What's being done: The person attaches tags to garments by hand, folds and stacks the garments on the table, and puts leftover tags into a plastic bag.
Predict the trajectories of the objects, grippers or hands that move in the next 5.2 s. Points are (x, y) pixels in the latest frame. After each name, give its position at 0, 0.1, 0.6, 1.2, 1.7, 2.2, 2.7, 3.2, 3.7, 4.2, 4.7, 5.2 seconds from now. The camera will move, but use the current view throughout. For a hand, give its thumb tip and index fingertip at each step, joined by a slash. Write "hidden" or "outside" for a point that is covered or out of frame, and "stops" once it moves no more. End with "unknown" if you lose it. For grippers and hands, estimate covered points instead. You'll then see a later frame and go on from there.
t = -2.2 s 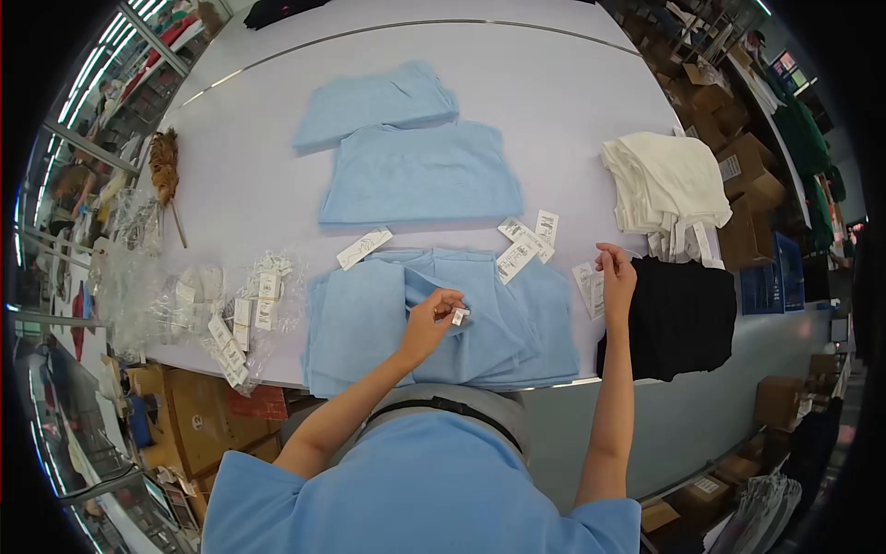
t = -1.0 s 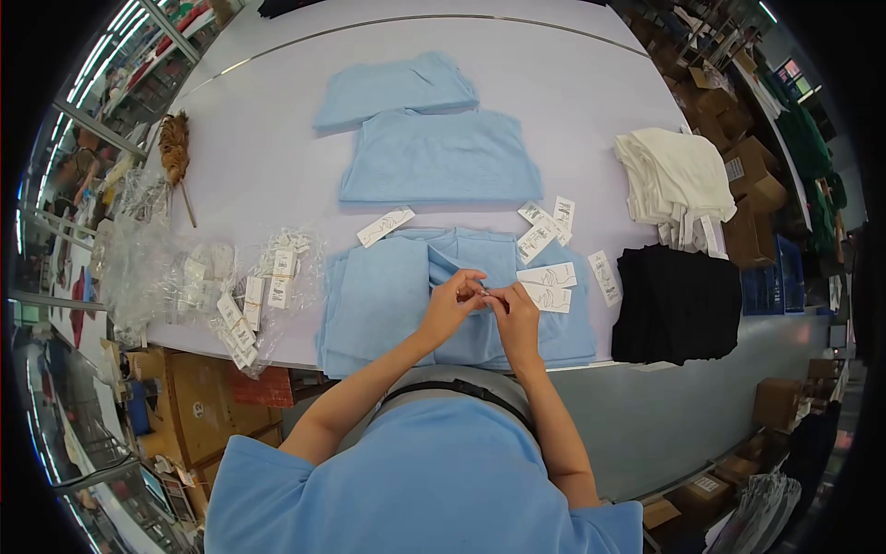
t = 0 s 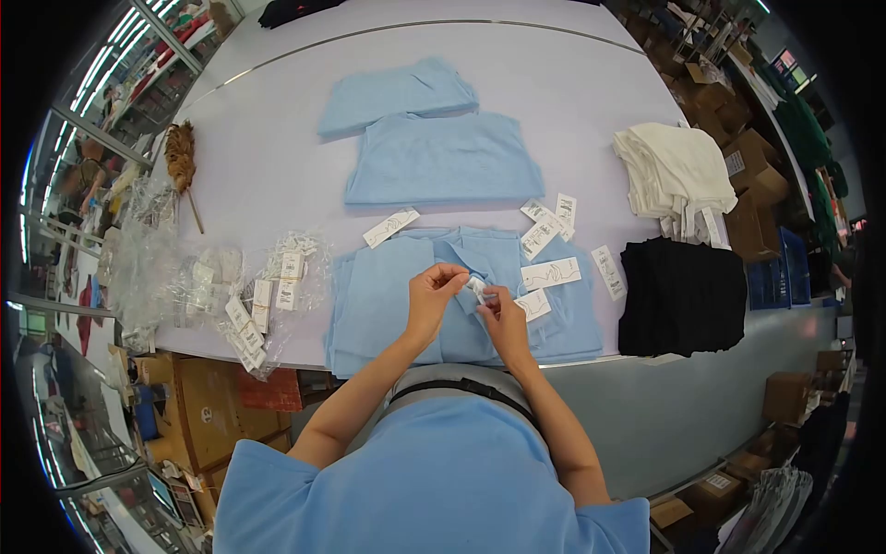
light blue garment: (485, 298) (483, 296) (481, 295) (484, 293) (485, 301) (493, 295) (498, 301) (409, 309) (386, 298) stops
light blue garment: hidden hidden hidden hidden hidden hidden hidden (518, 305) (495, 293) (483, 294) (508, 300) (511, 291)
white hang tag: (533, 305) (532, 304) (526, 296) (515, 290) (508, 286) (515, 292) (372, 221) stops
white hang tag: (551, 273) (551, 273) (551, 273) (551, 273) (550, 276) (600, 257) (600, 257) (600, 257) (600, 257) (600, 257) (597, 278) (593, 301)
left hand: (463, 279)/(467, 274) (464, 283)/(467, 278) (477, 299)/(479, 291) (478, 302)/(481, 291) (473, 286)/(470, 269) (489, 257)/(507, 235) (493, 223)/(499, 213) (515, 210)/(530, 184) (470, 239)/(473, 234) (470, 281)/(475, 275) (488, 281)/(489, 280) (482, 278)/(484, 280)
right hand: (486, 303)/(488, 293) (485, 308)/(484, 300) (490, 303)/(488, 295) (489, 306)/(487, 303) (563, 281)/(555, 260) (533, 319)/(535, 297) (537, 325)/(544, 320) (437, 310)/(447, 313) (497, 296)/(506, 273) (497, 284)/(494, 270) (583, 249)/(591, 241) (595, 249)/(599, 238)

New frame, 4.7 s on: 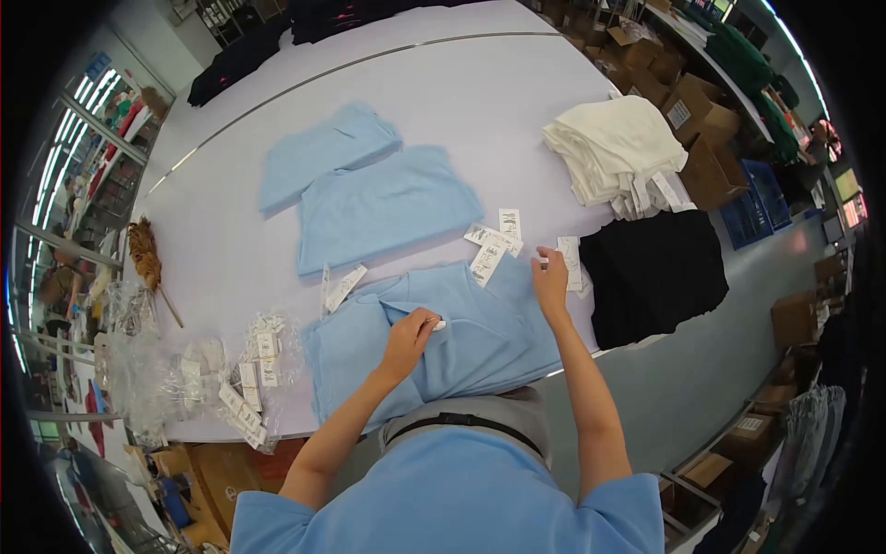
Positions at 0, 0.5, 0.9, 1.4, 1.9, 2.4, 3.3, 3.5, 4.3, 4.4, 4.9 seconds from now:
light blue garment: (464, 337) (465, 327) (456, 335) (442, 338) (436, 337) (433, 340) (438, 337) (446, 338) (450, 336) (406, 348) (350, 360)
white hang tag: (555, 285) (555, 310) (555, 332) (517, 330) (508, 330) (508, 330) (489, 335) (434, 315) (444, 257) (420, 264) (329, 293)
left hand: (437, 325)/(439, 324) (431, 323)/(434, 325) (436, 338)/(438, 329) (426, 341)/(423, 325) (430, 343)/(424, 325) (416, 332)/(418, 324) (436, 345)/(436, 326) (428, 337)/(424, 319) (443, 270)/(450, 244) (470, 273)/(487, 245) (435, 273)/(432, 268)
right hand: (531, 262)/(538, 250) (543, 259)/(544, 247) (497, 300)/(500, 293) (452, 329)/(448, 328) (436, 340)/(434, 334) (444, 341)/(440, 336) (447, 351)/(440, 345) (459, 323)/(445, 319) (484, 339)/(487, 347) (405, 360)/(406, 356) (469, 322)/(472, 298)

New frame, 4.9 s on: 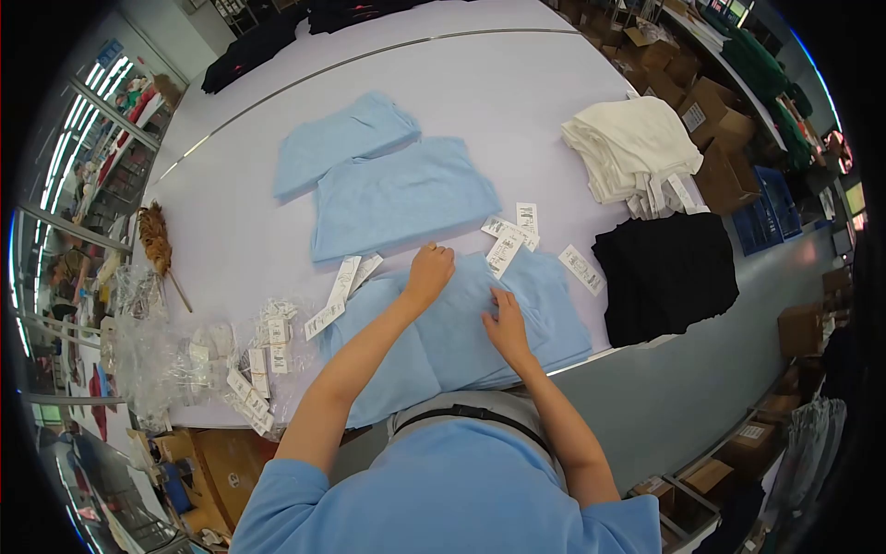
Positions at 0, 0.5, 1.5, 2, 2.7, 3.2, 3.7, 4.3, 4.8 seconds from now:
white hang tag: (581, 269) (581, 269) (575, 258) (556, 308) (523, 309) (484, 344) (481, 344) (457, 244) (457, 244)
left hand: (453, 264)/(449, 258) (458, 305)/(465, 298) (457, 319)/(463, 313) (459, 320)/(459, 302) (457, 328)/(458, 318) (444, 312)/(447, 303) (458, 322)/(457, 305) (442, 312)/(437, 290) (419, 259)/(412, 239)
right hand: (485, 314)/(489, 290) (467, 305)/(477, 290) (583, 265)/(583, 261) (496, 304)/(491, 298) (463, 324)/(464, 323) (474, 323)/(469, 318) (473, 324)/(467, 318) (482, 302)/(477, 283) (540, 332)/(543, 333)

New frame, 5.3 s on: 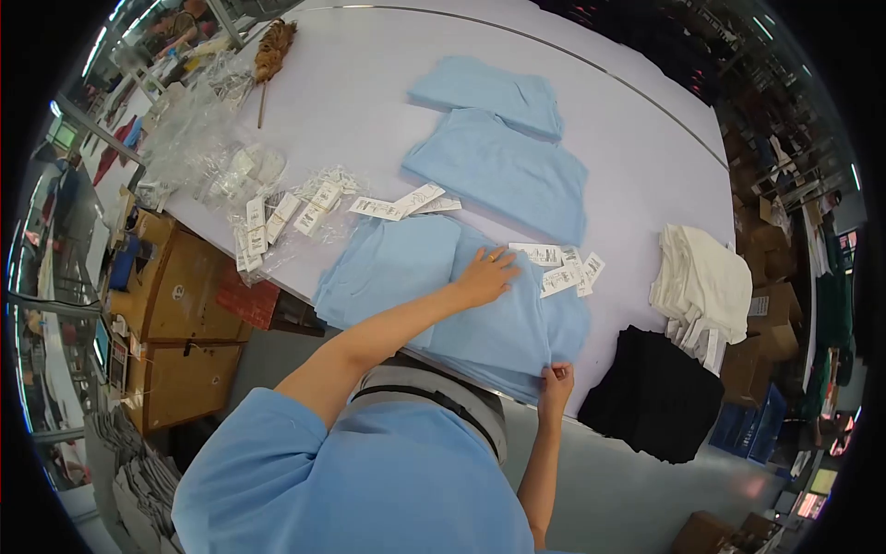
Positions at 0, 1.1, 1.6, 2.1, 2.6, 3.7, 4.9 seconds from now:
light blue garment: (496, 307) (473, 306) (473, 306) hidden hidden hidden hidden
stack of light blue garments: hidden (397, 281) (393, 276) (439, 288) (443, 293) (477, 336) (490, 304)
left hand: (507, 284)/(523, 273) (326, 297)/(324, 290) (328, 288)/(320, 279) (527, 363)/(535, 350) (501, 301)/(502, 301) (420, 268)/(422, 281) (446, 311)/(460, 280)
right hand: (547, 372)/(550, 367) (335, 302)/(328, 284) (348, 289)/(340, 280) (538, 357)/(530, 351) (529, 334)/(520, 317) (560, 415)/(561, 399) (561, 354)/(593, 341)

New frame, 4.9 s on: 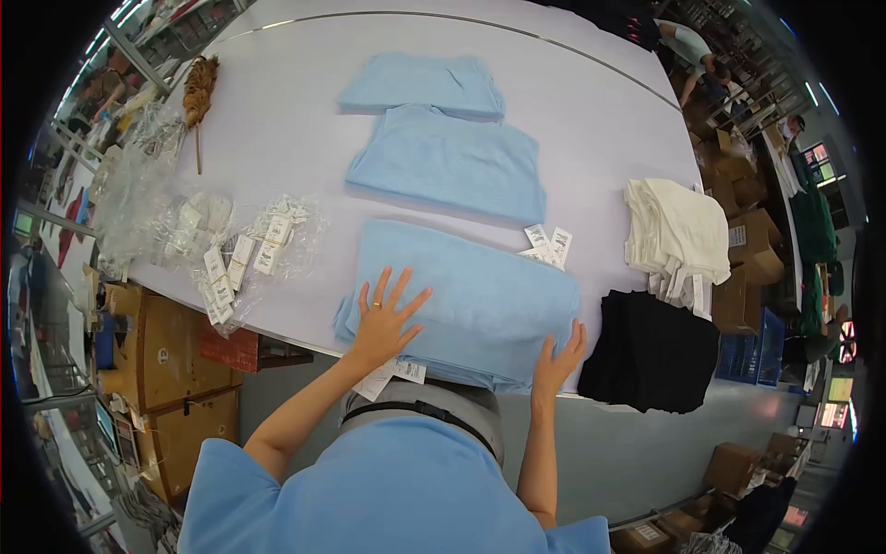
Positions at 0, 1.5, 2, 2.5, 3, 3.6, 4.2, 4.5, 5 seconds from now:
stack of light blue garments: (464, 305) (545, 317) stops
stack of folded light blue tops: (448, 163) (462, 194) (424, 295) (419, 293) (415, 294) (403, 298) stops
banded bundle of white tags: (273, 244) (273, 244) (273, 244) (273, 244) (273, 244) (273, 244) (270, 247) (288, 228) (365, 295)
left hand: (420, 324)/(427, 290) (330, 154)/(346, 154) (338, 315)/(333, 287) (481, 260)/(486, 259) (460, 295)/(474, 292) (343, 252)/(348, 236) (270, 234)/(260, 226) (281, 236)/(264, 224) (313, 274)/(326, 257)
right hand: (546, 340)/(575, 320) (596, 186)/(584, 186) (529, 332)/(535, 321) (485, 304)/(501, 288) (504, 301)/(496, 294) (495, 296)/(490, 270) (499, 254)/(499, 246) (430, 246)/(427, 236) (339, 241)/(341, 224)

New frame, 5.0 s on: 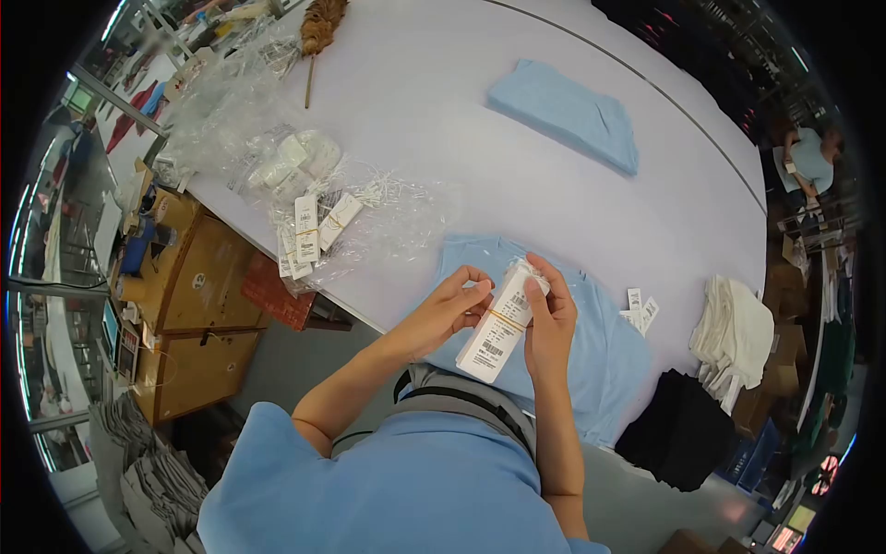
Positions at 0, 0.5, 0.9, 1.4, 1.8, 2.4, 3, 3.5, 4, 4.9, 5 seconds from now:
banded bundle of white tags: (501, 320) (513, 379) (534, 412) (524, 402) (536, 418) (526, 413) (486, 390) (367, 225) (372, 217) (433, 277) (433, 277)
small bunch of white hang tags: hidden hidden hidden hidden hidden (570, 426) (649, 395) (635, 394) (702, 324) (714, 342) (714, 342)
left hand: (494, 299)/(498, 279) (510, 363)/(541, 367) (529, 409)/(555, 395) (545, 415)/(559, 368) (555, 440)/(566, 392) (537, 434)/(539, 390) (503, 396)/(500, 361) (382, 233)/(353, 201) (372, 242)/(371, 207) (604, 306)/(609, 302) (599, 300)/(603, 295)
right hand: (535, 277)/(533, 255) (560, 347)/(554, 328) (581, 383)/(581, 367) (582, 389)/(596, 351) (556, 429)/(576, 385) (549, 425)/(577, 388) (684, 398)/(690, 366) (665, 367)/(651, 342) (715, 306)/(712, 291) (599, 351)/(622, 338) (593, 350)/(618, 337)

